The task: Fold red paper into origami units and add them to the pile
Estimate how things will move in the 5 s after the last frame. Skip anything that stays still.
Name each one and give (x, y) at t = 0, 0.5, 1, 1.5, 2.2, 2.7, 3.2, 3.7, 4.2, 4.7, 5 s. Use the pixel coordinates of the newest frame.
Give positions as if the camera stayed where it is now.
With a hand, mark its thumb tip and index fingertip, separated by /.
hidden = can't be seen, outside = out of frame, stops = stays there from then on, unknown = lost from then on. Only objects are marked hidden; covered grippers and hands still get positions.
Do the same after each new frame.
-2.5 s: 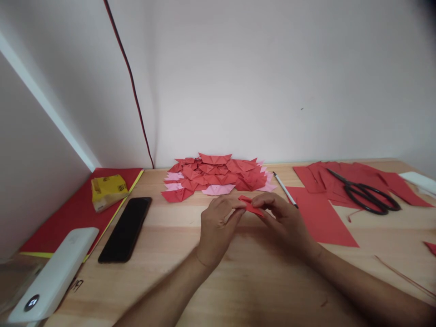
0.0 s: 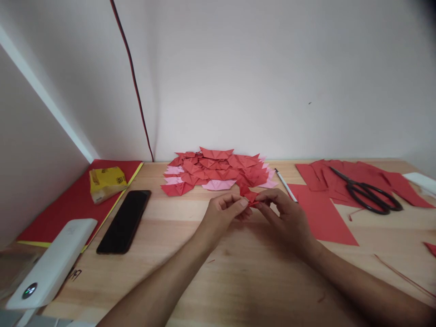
small folded red paper: (249, 197) (248, 200) (250, 203) (247, 208) (246, 213) (246, 216) (244, 215) (248, 216) stops
right hand: (259, 203)/(258, 203) (259, 202)/(253, 198) (260, 202)/(257, 200) (255, 203)/(254, 205) (252, 205)/(246, 202) (253, 205)/(250, 206) (253, 204)/(246, 202) (254, 204)/(245, 202) (253, 206)/(245, 205) (251, 205)/(252, 207) (254, 199)/(255, 211)

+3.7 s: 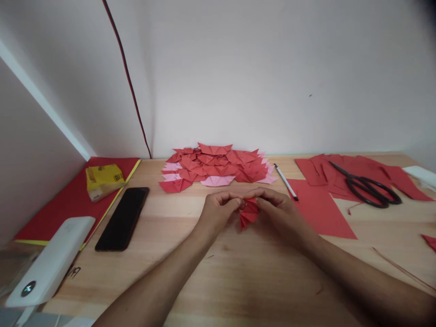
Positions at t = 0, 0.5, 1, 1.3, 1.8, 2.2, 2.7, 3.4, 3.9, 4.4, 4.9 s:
small folded red paper: (247, 212) (248, 212) (248, 211) (247, 209) (247, 213) (247, 213) (248, 217) (247, 217) (248, 216) (245, 210) (248, 201)
right hand: (253, 199)/(244, 198) (252, 202)/(243, 201) (250, 200)/(251, 202) (253, 194)/(253, 206) (249, 201)/(250, 205) (251, 198)/(253, 208) (252, 201)/(254, 209) (252, 202)/(252, 208) (252, 204)/(253, 208) (254, 200)/(253, 204) (258, 198)/(254, 201)

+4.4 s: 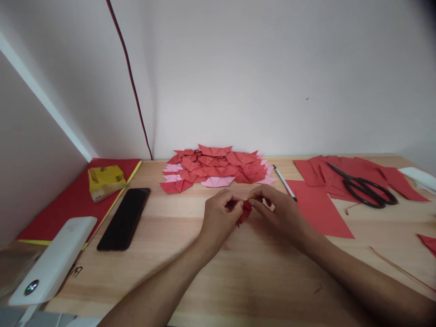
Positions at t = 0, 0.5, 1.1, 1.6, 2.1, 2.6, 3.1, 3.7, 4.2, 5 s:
small folded red paper: (245, 210) (247, 201) (245, 196) (241, 192) (241, 194) (240, 195) (239, 195) (243, 191) stops
left hand: (241, 203)/(244, 206) (244, 200)/(247, 208) (245, 201)/(247, 202) (246, 199)/(246, 210) (244, 198)/(245, 210) (239, 195)/(240, 200) (240, 196)/(239, 202) (244, 199)/(240, 194) (243, 198)/(241, 194) (247, 201)/(249, 201)
right hand: (254, 200)/(253, 204) (257, 198)/(254, 201) (254, 200)/(251, 201) (253, 202)/(250, 197) (251, 205)/(247, 206) (249, 208)/(245, 210) (249, 208)/(244, 205) (251, 202)/(249, 203) (252, 199)/(252, 201) (251, 198)/(253, 201)

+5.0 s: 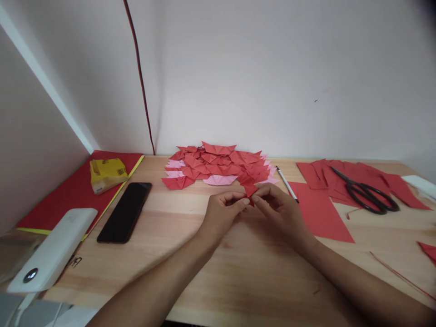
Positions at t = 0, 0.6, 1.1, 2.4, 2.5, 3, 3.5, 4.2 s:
left hand: (250, 200)/(252, 200) (244, 201)/(247, 202) (244, 202)/(248, 203) (246, 199)/(246, 203) (246, 200)/(246, 203) (246, 201)/(247, 204) (246, 201)/(247, 201) (247, 204)/(240, 207)
right hand: (254, 197)/(256, 201) (249, 198)/(250, 197) (249, 199)/(247, 203) (252, 200)/(251, 201) (252, 200)/(251, 202) (253, 201)/(254, 207) (249, 199)/(249, 206) (247, 200)/(248, 208)

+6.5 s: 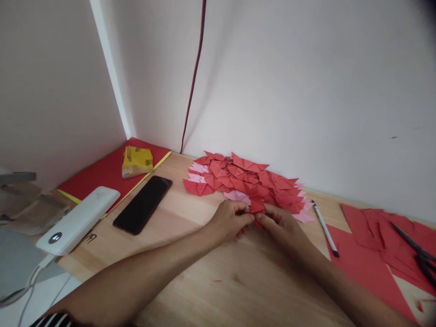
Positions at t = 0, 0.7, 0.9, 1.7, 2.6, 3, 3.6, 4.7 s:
left hand: (255, 219)/(250, 223) (254, 216)/(248, 222) (255, 216)/(250, 223) (254, 220)/(249, 228) (254, 215)/(249, 225) (251, 210)/(249, 219) (252, 217)/(256, 228) (255, 221)/(251, 229)
right hand: (257, 215)/(254, 223) (259, 219)/(257, 224) (260, 217)/(258, 224) (257, 215)/(256, 218) (259, 214)/(261, 222) (259, 217)/(258, 213) (261, 213)/(264, 218) (257, 216)/(257, 227)

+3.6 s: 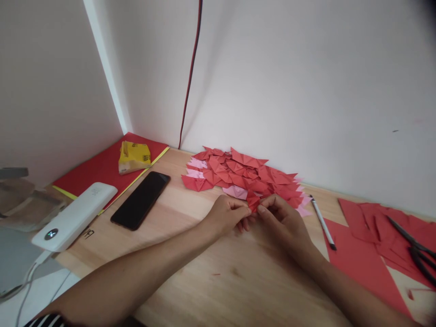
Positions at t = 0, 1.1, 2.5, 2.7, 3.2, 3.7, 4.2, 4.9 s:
right hand: (260, 208)/(262, 213) (256, 211)/(256, 222) (260, 214)/(262, 231) (261, 211)/(262, 229) (259, 211)/(262, 230) (258, 213)/(261, 233) (259, 209)/(262, 233) (257, 210)/(263, 228)

